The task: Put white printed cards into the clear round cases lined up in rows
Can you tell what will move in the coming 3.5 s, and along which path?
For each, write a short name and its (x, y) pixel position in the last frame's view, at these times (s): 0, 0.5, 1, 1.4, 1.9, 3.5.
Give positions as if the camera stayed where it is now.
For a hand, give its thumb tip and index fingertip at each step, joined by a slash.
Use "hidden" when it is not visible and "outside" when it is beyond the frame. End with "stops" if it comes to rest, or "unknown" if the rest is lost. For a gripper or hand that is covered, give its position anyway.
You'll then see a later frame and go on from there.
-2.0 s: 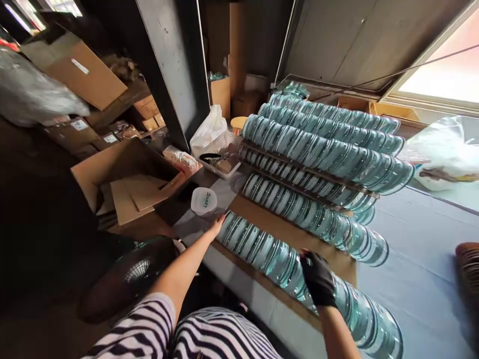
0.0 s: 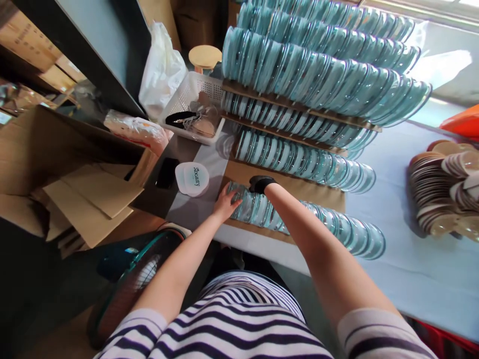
left hand: (240, 200)/(238, 190) (239, 200)/(238, 190) (245, 206)/(245, 192) (252, 217)/(257, 199) (252, 218)/(258, 200) (283, 227)/(290, 212)
right hand: (250, 192)/(250, 189) (246, 207)/(247, 206) (257, 209)/(256, 209) (261, 199)/(259, 198) (261, 228)/(260, 228) unknown

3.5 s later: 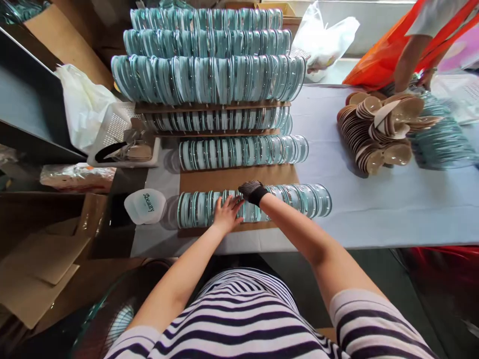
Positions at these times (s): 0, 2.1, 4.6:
left hand: (242, 218)/(244, 201) (275, 215)/(276, 199) (303, 212)/(298, 194)

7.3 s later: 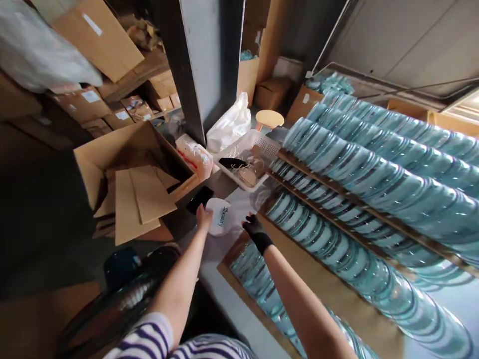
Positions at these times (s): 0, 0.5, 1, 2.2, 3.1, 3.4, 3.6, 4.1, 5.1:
stack of white printed cards: (218, 215) (221, 215) (213, 208) (239, 217) outside outside outside outside outside
left hand: (210, 210)/(204, 202) (222, 224)/(213, 214) (211, 217)/(197, 205) (233, 221)/(232, 212) outside outside outside outside outside
right hand: (244, 223)/(243, 214) (229, 219)/(231, 220) (223, 215)/(221, 209) (249, 224)/(249, 217) outside outside outside unknown

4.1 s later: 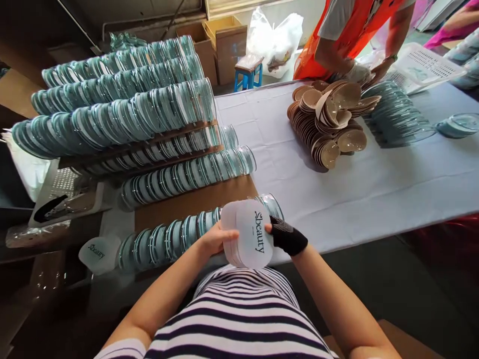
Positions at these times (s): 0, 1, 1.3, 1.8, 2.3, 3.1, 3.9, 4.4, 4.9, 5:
stack of white printed cards: (247, 233) (252, 188) (265, 189) (266, 191) (265, 193) (261, 201) (243, 192) stops
white printed card: hidden (294, 231) (288, 235) (279, 224) hidden hidden hidden hidden hidden hidden
white printed card: hidden hidden hidden hidden hidden hidden (268, 237) (263, 220) hidden hidden
left hand: (240, 228)/(244, 219) (249, 194)/(250, 188) (263, 193)/(262, 187) (262, 194)/(260, 188) (262, 194)/(260, 190) (261, 204)/(255, 196) (240, 196)/(236, 190) stops

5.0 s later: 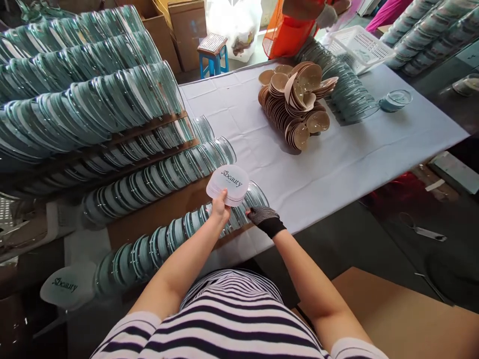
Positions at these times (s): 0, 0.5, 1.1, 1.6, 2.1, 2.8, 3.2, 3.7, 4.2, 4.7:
stack of white printed cards: (228, 184) (219, 199) (213, 188) (215, 190) (214, 195) (199, 197) (198, 198) (200, 199) (196, 198) (186, 213)
white printed card: hidden (233, 194) (236, 219) hidden hidden hidden hidden hidden hidden hidden
white printed card: hidden hidden hidden hidden hidden (231, 246) (222, 228) hidden hidden hidden
left hand: (226, 189)/(222, 184) (223, 200)/(219, 193) (211, 194)/(209, 188) (212, 195)/(210, 190) (213, 200)/(208, 193) (196, 202)/(193, 197) (196, 203)/(193, 198) (198, 204)/(194, 199) (194, 204)/(192, 199) (190, 215)/(185, 209)
right hand: (248, 209)/(251, 212) (244, 206)/(242, 202) (243, 231)/(245, 229) (236, 224)/(234, 224) (237, 199)/(240, 187) (239, 259)/(238, 248) (227, 238)/(231, 234) (217, 235)/(216, 234) (212, 226)/(211, 234) (203, 218)/(205, 200)

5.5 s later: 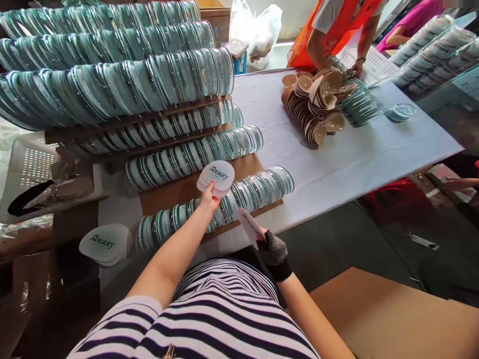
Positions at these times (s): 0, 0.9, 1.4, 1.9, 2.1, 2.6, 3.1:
stack of white printed cards: (216, 177) (219, 179) (218, 181) (221, 182) (216, 185) (207, 185) (200, 186)
white printed card: (251, 226) (238, 208) hidden hidden hidden hidden hidden
white printed card: hidden hidden hidden hidden hidden (243, 186) (221, 212)
left hand: (215, 181)/(212, 177) (216, 182)/(212, 178) (216, 184)/(213, 179) (220, 185)/(214, 179) (220, 189)/(214, 184) (207, 188)/(201, 184) (199, 189)/(194, 185)
right hand: (259, 235)/(256, 229) (239, 214)/(242, 213) (238, 217)/(235, 217) (241, 185)/(242, 177) (226, 196)/(228, 180) (242, 203)/(241, 202) (223, 224)/(225, 220)

